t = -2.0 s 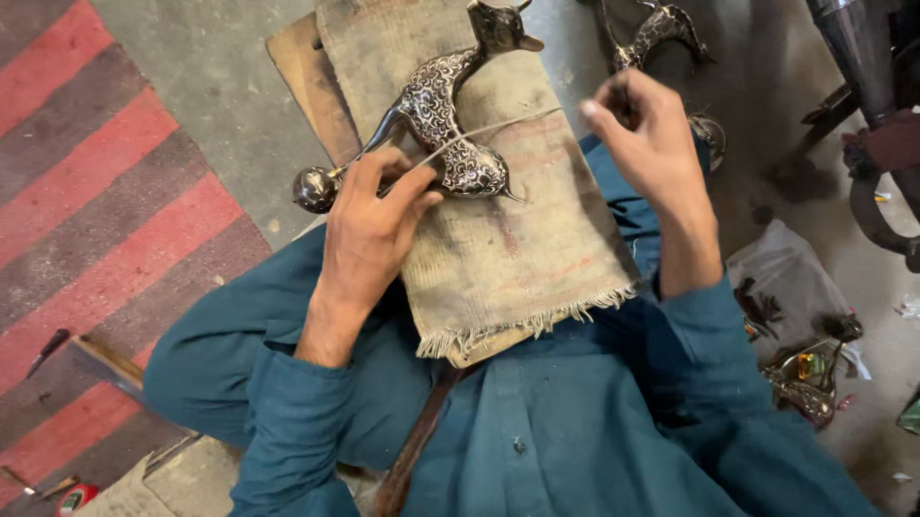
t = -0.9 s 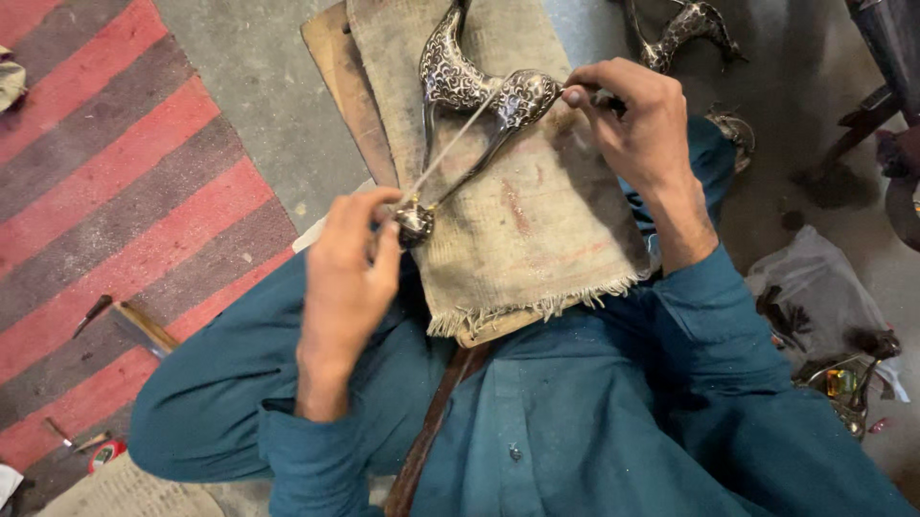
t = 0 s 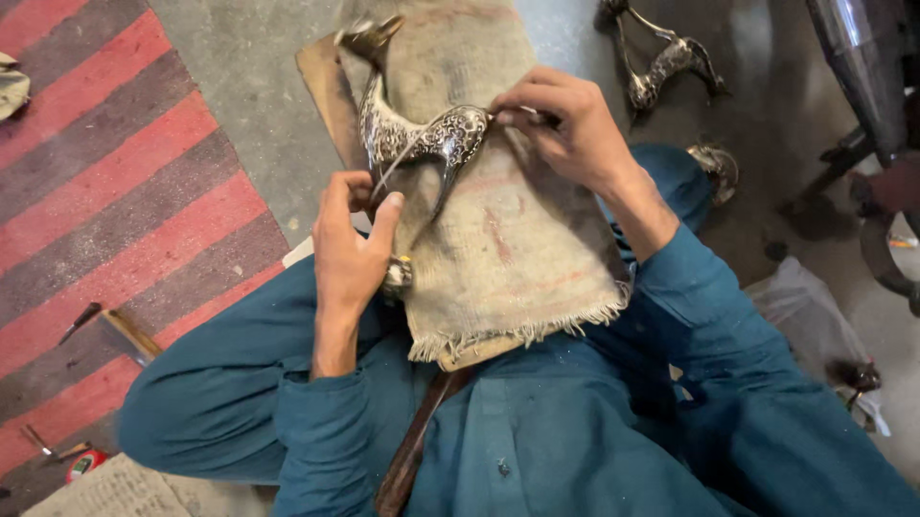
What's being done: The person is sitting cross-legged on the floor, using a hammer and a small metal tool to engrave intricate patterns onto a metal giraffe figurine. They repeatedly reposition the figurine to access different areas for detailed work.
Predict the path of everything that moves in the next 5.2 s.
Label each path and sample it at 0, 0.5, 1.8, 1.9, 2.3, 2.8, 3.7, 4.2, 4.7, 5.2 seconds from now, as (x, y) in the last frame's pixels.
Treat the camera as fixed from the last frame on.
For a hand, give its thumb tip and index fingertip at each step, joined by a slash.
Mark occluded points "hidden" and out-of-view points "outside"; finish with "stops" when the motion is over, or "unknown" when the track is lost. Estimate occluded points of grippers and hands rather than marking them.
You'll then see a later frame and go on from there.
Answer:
large engraved metal giraffe figurine: (421, 141) (379, 119) (349, 146) stops
dark wooden mallet stick: (413, 442) (413, 442) (253, 318) (271, 259) (298, 146) (261, 145) (273, 131) (305, 112) (284, 109) (271, 121)
small metal engraving chisel: (538, 116) (540, 82) (429, 110) (431, 111) (434, 114) (433, 119) (433, 118) (438, 110) (439, 116) (438, 120)
thin pale cord loop: (417, 141) (418, 105) (344, 144) stops
left hand: (392, 200)/(370, 183) (385, 185)/(358, 143) (270, 352)/(231, 309) (287, 298)/(247, 251) (269, 203)/(246, 100) (243, 154)/(257, 53) (244, 145)/(261, 79) (243, 149)/(246, 71) (235, 136)/(237, 78) (260, 159)/(247, 80)
right hand: (508, 117)/(500, 104) (503, 81)/(507, 75) (426, 121)/(416, 97) (428, 123)/(418, 102) (431, 127)/(424, 102) (427, 130)/(421, 108) (426, 126)/(423, 98) (427, 122)/(424, 92) (435, 123)/(427, 96) (433, 126)/(426, 104)

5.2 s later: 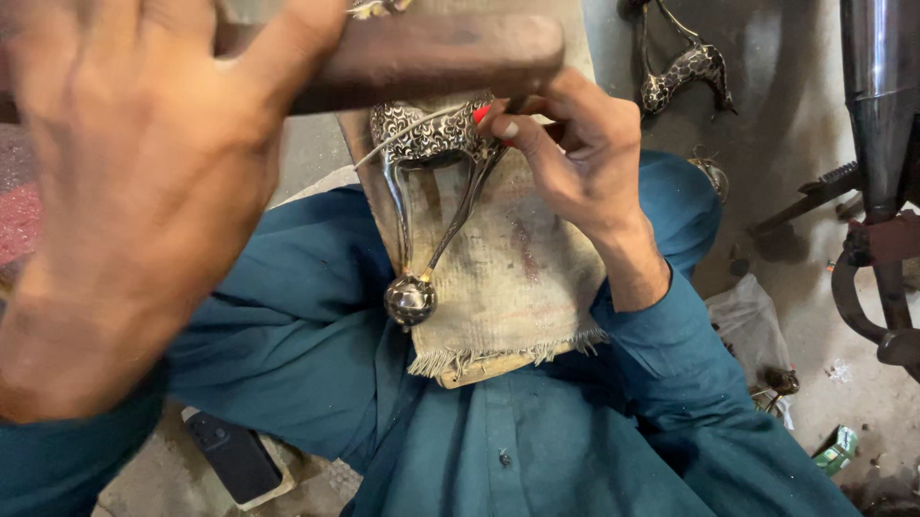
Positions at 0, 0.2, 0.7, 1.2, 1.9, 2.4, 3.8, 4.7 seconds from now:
dark wooden mallet stick: (280, 69) (288, 71) (299, 104) (321, 123) (304, 129) (303, 128) (275, 105) (307, 88)
small metal engraving chisel: (513, 108) (512, 109) (517, 89) (500, 109) (491, 120) (496, 96) (488, 108) (495, 113)
left hand: (280, 131)/(284, 14) (264, 117)/(284, 15) (279, 169)/(266, 46) (319, 189)/(287, 95) (293, 154)/(312, 35) (269, 186)/(270, 66) (270, 155)/(269, 61) (245, 127)/(261, 58)
right hand: (503, 114)/(505, 86) (502, 121)/(504, 94) (506, 106)/(506, 80) (495, 118)/(498, 101) (488, 127)/(483, 96) (487, 111)/(494, 82) (488, 114)/(487, 81) (489, 122)/(481, 93)

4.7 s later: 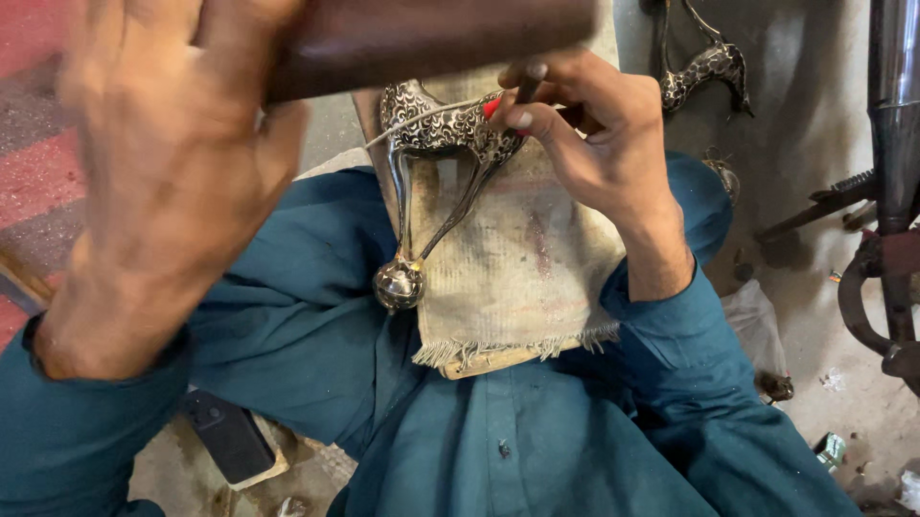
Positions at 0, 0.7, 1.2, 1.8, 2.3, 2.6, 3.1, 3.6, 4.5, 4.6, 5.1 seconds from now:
dark wooden mallet stick: (331, 50) (249, 235) (304, 189) (347, 116) (316, 112) (332, 137) (289, 129) (319, 99) (314, 97) (323, 101) (302, 116)
small metal engraving chisel: (525, 93) (510, 51) (499, 69) (510, 70) (512, 69) (498, 57) (495, 65) (496, 60) (500, 61) (499, 60) (513, 61)
left hand: (260, 90)/(284, 11) (295, 267)/(256, 241) (333, 244)/(277, 169) (321, 191)/(309, 40) (282, 149)/(319, 10) (333, 195)/(291, 64) (311, 183)/(235, 57) (323, 176)/(272, 48) (318, 159)/(284, 36) (302, 160)/(301, 36) (281, 168)/(275, 47)
right hand: (517, 104)/(513, 70) (515, 83)/(503, 46) (504, 96)/(492, 62) (506, 94)/(506, 68) (514, 92)/(508, 56) (500, 79)/(486, 47) (498, 86)/(484, 49) (498, 78)/(492, 46) (498, 79)/(484, 48) (501, 80)/(487, 49) (508, 82)/(491, 56)

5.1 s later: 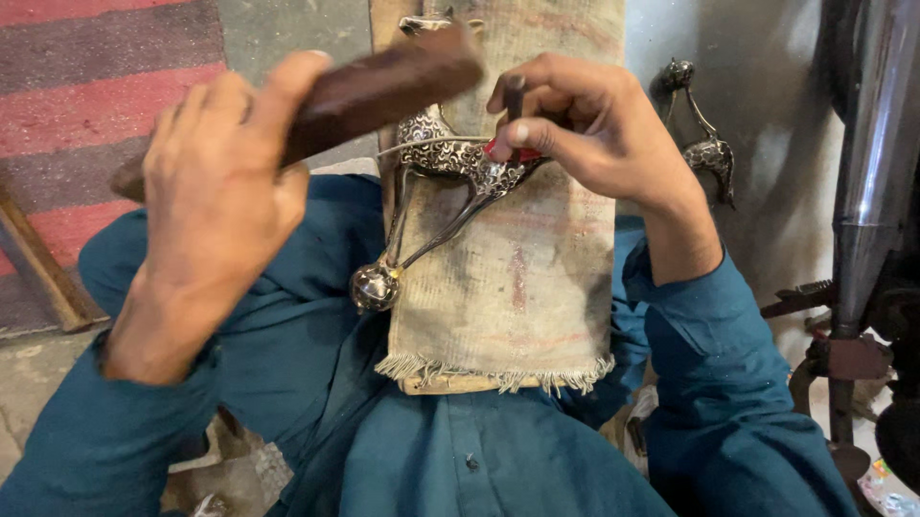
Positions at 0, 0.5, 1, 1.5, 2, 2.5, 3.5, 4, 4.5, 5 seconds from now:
dark wooden mallet stick: (319, 118) (315, 161) (351, 145) (348, 126) (338, 138) (334, 114) (329, 115) (324, 110) (288, 140) (340, 354)
small metal engraving chisel: (513, 112) (481, 107) (487, 114) (502, 108) (479, 109) (481, 109) (481, 105) (484, 115) (549, 75) (631, 141)
left hand: (289, 159)/(309, 55) (325, 224)/(294, 142) (332, 198)/(333, 95) (315, 184)/(326, 81) (337, 196)/(310, 99) (339, 169)/(319, 62) (335, 165)/(308, 59) (327, 160)/(309, 60) (288, 197)/(263, 106) (323, 394)/(346, 330)
right hand: (506, 129)/(496, 104) (482, 123)/(470, 111) (492, 136)/(481, 118) (499, 140)/(494, 114) (481, 125)/(471, 92) (483, 129)/(468, 90) (482, 127)/(469, 95) (485, 135)/(473, 102) (548, 80)/(547, 53) (613, 150)/(631, 125)

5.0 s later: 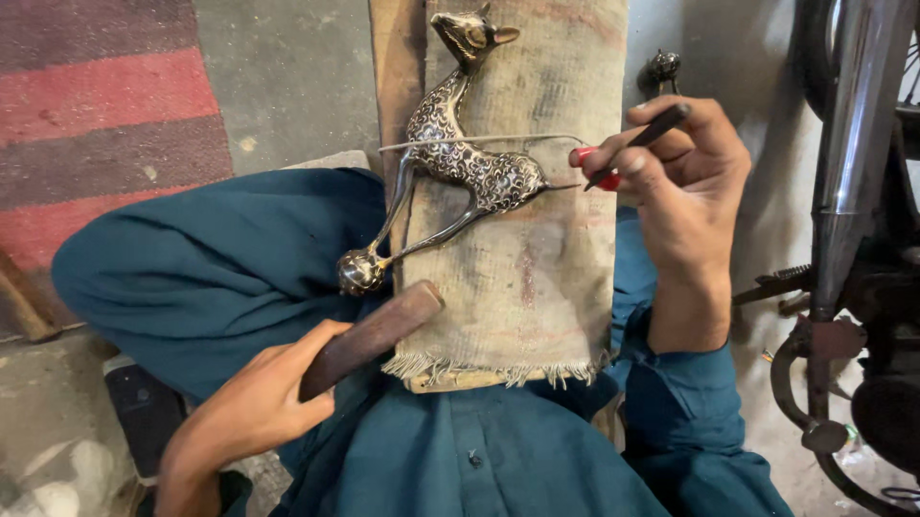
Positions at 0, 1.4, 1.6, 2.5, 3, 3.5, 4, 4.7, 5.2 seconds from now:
dark wooden mallet stick: (345, 356) (280, 243) (303, 230) (266, 208) (360, 201) (262, 196) (237, 197) (311, 440) (388, 414)
small metal engraving chisel: (640, 141) (503, 207) (506, 214) (513, 208) (516, 206) (524, 206) (531, 206) (635, 229) (602, 181)
thin pale cord loop: (486, 138) (486, 138) (486, 138) (486, 138) (486, 138) (486, 138) (486, 138) (486, 138) (531, 175)
left hand: (331, 397)/(349, 331) (282, 252)/(310, 173) (295, 215)/(352, 163) (289, 186)/(349, 163) (284, 193)/(345, 163) (282, 178)/(345, 152) (253, 170)/(307, 120) (317, 402)/(319, 346) (451, 331)/(445, 290)
right hand: (622, 149)/(639, 125) (489, 207)/(500, 184) (492, 207)/(502, 185) (492, 204)/(515, 178) (496, 204)/(509, 184) (497, 204)/(504, 190) (520, 203)/(533, 180) (628, 228)/(615, 219) (580, 158)/(571, 160)

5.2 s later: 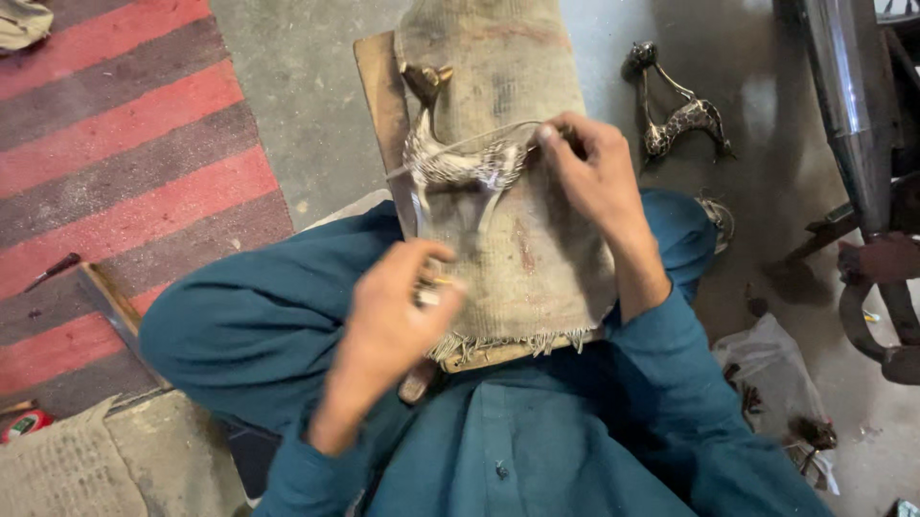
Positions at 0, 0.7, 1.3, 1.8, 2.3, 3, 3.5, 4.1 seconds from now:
large engraved metal giraffe figurine: (460, 168) (494, 189) (499, 178) (439, 164) (484, 184) (479, 184) stops
small metal engraving chisel: (572, 144) (596, 125) (618, 71) (669, 272) (623, 302) (616, 272) hidden hidden
thin pale cord loop: (482, 136) (474, 135) (516, 106) (542, 250) (429, 273) (483, 246) (512, 232) (508, 226)
left hand: (455, 288)/(444, 254) (553, 334)/(526, 272) (455, 114)/(438, 72) (406, 190)/(382, 199) (551, 271)/(539, 241) (501, 340)/(489, 322) (429, 258)/(416, 255) (409, 211)/(405, 197)
right hand: (545, 129)/(542, 135) (565, 112)/(555, 119) (572, 69)/(586, 92) (624, 302)/(618, 288) (592, 321)/(573, 306) (595, 307)/(581, 300) (552, 154)/(555, 136) (541, 142)/(538, 136)

